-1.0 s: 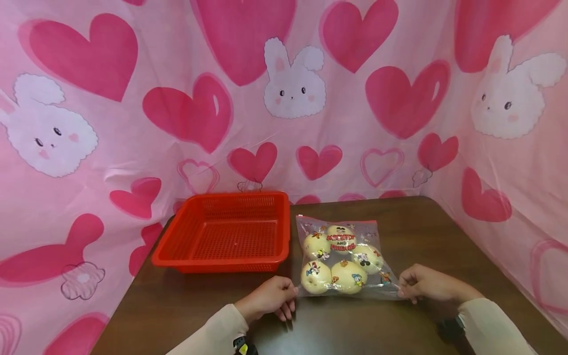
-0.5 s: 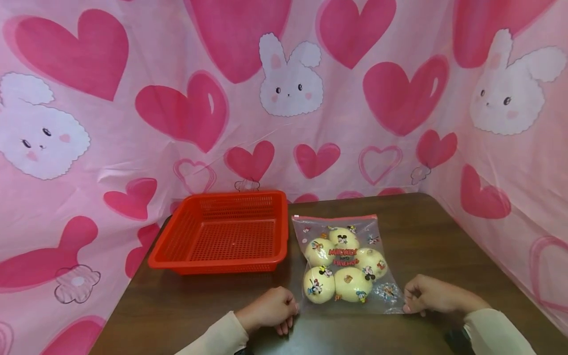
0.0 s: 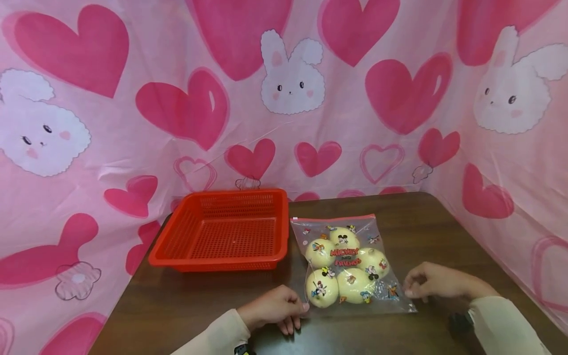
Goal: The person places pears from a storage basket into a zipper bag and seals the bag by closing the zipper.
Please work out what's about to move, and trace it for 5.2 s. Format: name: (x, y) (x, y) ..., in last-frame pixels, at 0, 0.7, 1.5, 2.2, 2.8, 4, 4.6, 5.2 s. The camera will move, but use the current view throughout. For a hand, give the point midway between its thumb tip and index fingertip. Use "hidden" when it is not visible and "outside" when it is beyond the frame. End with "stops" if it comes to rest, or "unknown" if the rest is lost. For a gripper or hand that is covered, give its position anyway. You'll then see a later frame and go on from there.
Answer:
left hand: (306, 319) (307, 326) (307, 330) (302, 330) (306, 334) (305, 329) (289, 326) (253, 262)
right hand: (410, 293) (327, 209) (307, 220) (310, 216) (374, 217) (382, 222) (392, 224) (393, 226)

